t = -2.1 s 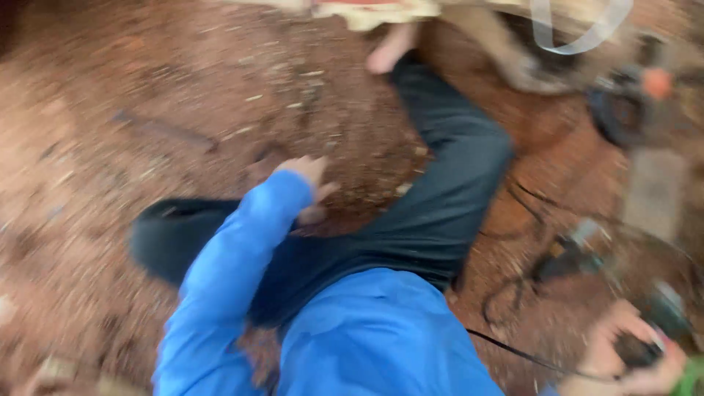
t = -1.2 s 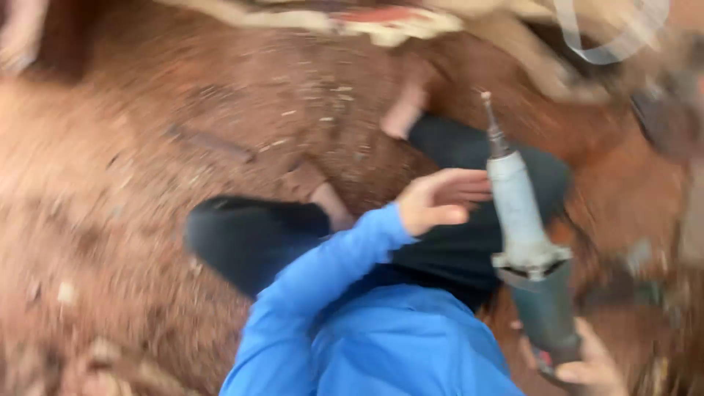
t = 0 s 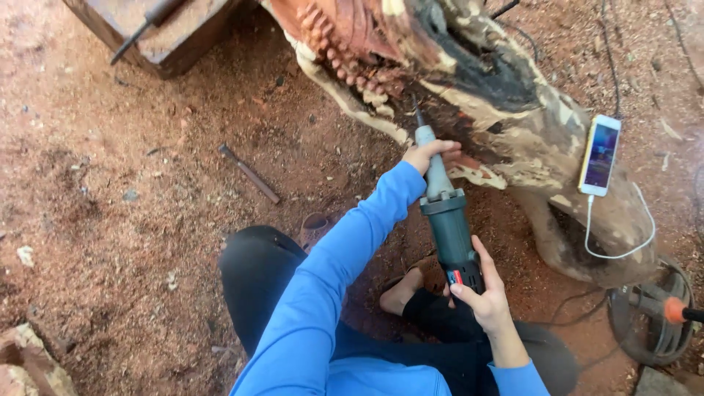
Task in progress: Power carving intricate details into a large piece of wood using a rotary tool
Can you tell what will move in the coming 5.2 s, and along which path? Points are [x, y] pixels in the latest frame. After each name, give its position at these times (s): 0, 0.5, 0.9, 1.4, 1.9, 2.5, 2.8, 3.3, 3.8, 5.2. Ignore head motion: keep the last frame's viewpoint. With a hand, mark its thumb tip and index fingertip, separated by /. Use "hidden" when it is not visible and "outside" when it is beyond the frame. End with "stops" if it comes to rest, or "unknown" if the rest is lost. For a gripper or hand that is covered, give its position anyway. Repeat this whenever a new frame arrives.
green and gray rotary die grinder: [443, 205] [438, 197] [437, 192] [444, 190] [444, 181] [452, 182] [453, 177] [457, 178] [456, 176] [446, 182]
left hand: [446, 145]/[450, 149] [442, 142]/[439, 146] [444, 136]/[442, 138] [444, 135]/[445, 136] [441, 127]/[440, 131] [447, 126]/[447, 128] [448, 123]/[445, 128] [446, 125]/[450, 127] stops
right hand: [454, 291]/[472, 238] [451, 273]/[470, 223] [448, 266]/[467, 217] [461, 265]/[476, 215] [462, 253]/[476, 204] [474, 255]/[486, 205] [478, 250]/[488, 199] [487, 258]/[491, 201] [484, 257]/[490, 199] [458, 268]/[475, 213]

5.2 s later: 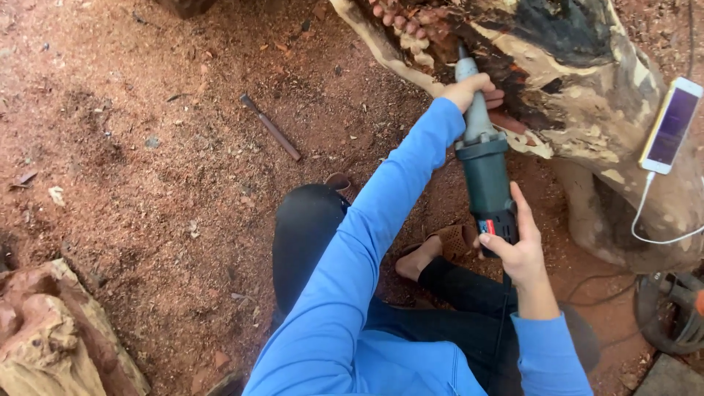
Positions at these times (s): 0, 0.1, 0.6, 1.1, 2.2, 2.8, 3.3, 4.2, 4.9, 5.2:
green and gray rotary die grinder: [482, 148] [481, 154] [480, 166] [470, 166] [470, 169] [470, 166] [472, 158] [466, 152] [456, 158] [459, 160]
left hand: [485, 86]/[491, 89] [493, 91]/[496, 96] [499, 101]/[493, 104] [489, 105]/[489, 104] [474, 112]/[478, 110] [472, 108]/[476, 107] [480, 100]/[487, 99] [479, 91]/[478, 91] [478, 99]/[475, 99] [485, 97]/[488, 97]
right hand: [485, 241]/[511, 184] [480, 241]/[511, 190] [475, 251]/[510, 203] [456, 249]/[494, 204] [468, 258]/[497, 206] [469, 252]/[496, 202] [469, 247]/[499, 196] [456, 230]/[492, 188] [437, 235]/[478, 193] [430, 236]/[477, 198]

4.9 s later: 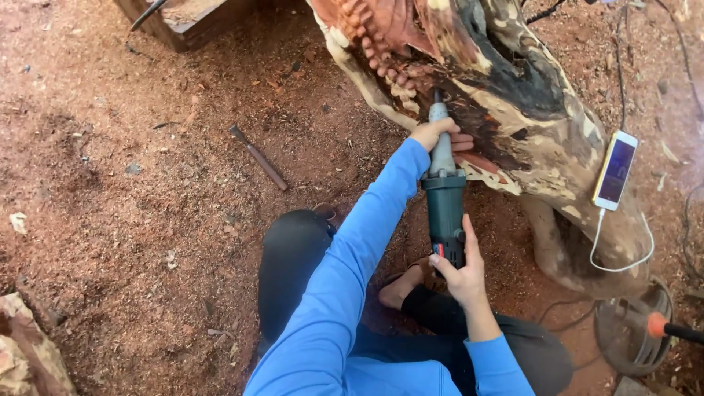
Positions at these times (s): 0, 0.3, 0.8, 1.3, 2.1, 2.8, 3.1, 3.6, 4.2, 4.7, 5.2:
green and gray rotary die grinder: [444, 181] [447, 184] [451, 183] [445, 190] [444, 189] [444, 204] [448, 204] [447, 202] [456, 180] [450, 190] [463, 180]
left hand: [465, 129]/[461, 129] [471, 128]/[473, 128] [470, 126]/[471, 128] [475, 137]/[472, 134] [475, 139]/[472, 135] [463, 149]/[466, 141] [463, 150]/[467, 142] [455, 147]/[462, 141] [464, 130]/[459, 134] [463, 140]/[465, 146] [467, 127]/[468, 133]
right hand: [427, 255]/[465, 216] [420, 255]/[464, 220] [437, 257]/[476, 219] [416, 259]/[461, 227] [406, 257]/[454, 226] [429, 276]/[466, 238] [434, 277]/[471, 239] [440, 275]/[474, 234] [465, 266]/[493, 219] [438, 285]/[471, 234] [476, 271]/[497, 213]

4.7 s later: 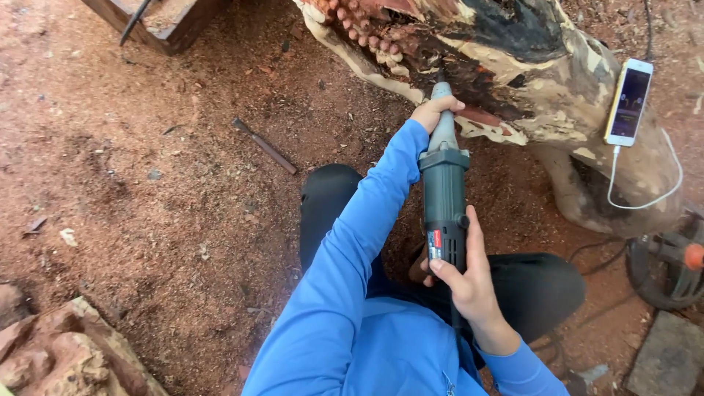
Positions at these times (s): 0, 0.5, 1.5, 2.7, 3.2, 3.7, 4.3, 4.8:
green and gray rotary die grinder: [444, 162] [456, 149] [465, 153] [460, 143] [459, 144] [466, 156] [460, 157] [449, 142]
left hand: [455, 104]/[460, 109] [457, 88]/[460, 94] [460, 98]/[456, 106] [434, 92]/[437, 92] [437, 92]/[442, 90] [464, 95]/[457, 100] [466, 92]/[452, 94] [443, 84]/[446, 87]
right hand: [437, 265]/[468, 206] [472, 247]/[490, 181] [499, 250]/[503, 186] [512, 224]/[508, 168] [502, 229]/[505, 174] [497, 238]/[507, 186] [480, 236]/[497, 189] [469, 222]/[481, 173]

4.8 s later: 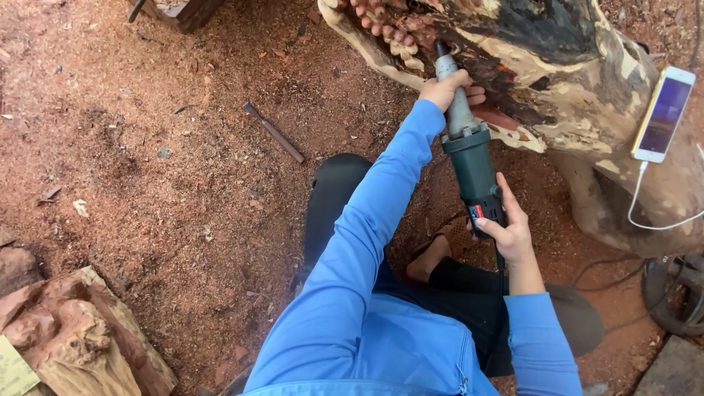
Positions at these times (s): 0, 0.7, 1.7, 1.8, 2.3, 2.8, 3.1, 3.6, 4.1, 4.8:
green and gray rotary die grinder: [466, 141] [463, 162] [465, 168] [465, 169] [465, 191] [448, 82] [435, 155] [450, 111] [449, 105] [447, 96]
left hand: [465, 79]/[468, 82] [489, 101]/[478, 100] [488, 106]/[476, 106] [488, 107]/[479, 106] [465, 137]/[477, 127] [406, 27]/[413, 20] [441, 70]/[445, 67] [459, 25]/[466, 39] [460, 22]/[467, 35] [468, 10]/[477, 17]
right hand: [480, 226]/[497, 175] [454, 243]/[487, 201] [455, 250]/[491, 208] [456, 251]/[491, 208] [475, 280]/[494, 227] [492, 154]/[495, 93] [449, 252]/[457, 165] [452, 225]/[485, 138] [446, 216]/[481, 131] [432, 204]/[474, 122]

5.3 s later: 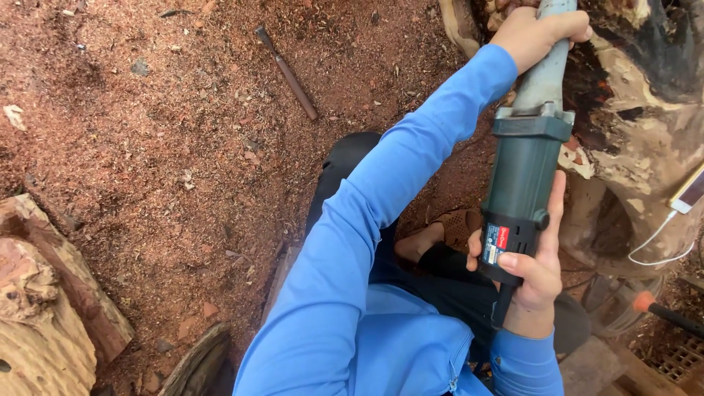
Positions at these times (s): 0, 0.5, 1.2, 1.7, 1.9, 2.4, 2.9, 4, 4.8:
green and gray rotary die grinder: [531, 130] [527, 117] [532, 118] [513, 109] [506, 117] [522, 109] [532, 107] [534, 118] [533, 158]
left hand: [582, 32]/[577, 39] [584, 18]/[584, 26] [593, 22]/[587, 37] [583, 13]/[576, 32] [580, 10]/[576, 31] [584, 11]/[563, 30] [589, 0]/[571, 24] [580, 15]/[554, 26] [565, 61]/[549, 72]
right hand: [506, 263]/[561, 170] [489, 248]/[551, 159] [487, 251]/[555, 163] [451, 235]/[525, 159] [443, 236]/[517, 163] [490, 253]/[539, 158] [519, 260]/[557, 164] [517, 264]/[569, 163] [519, 271]/[562, 193]

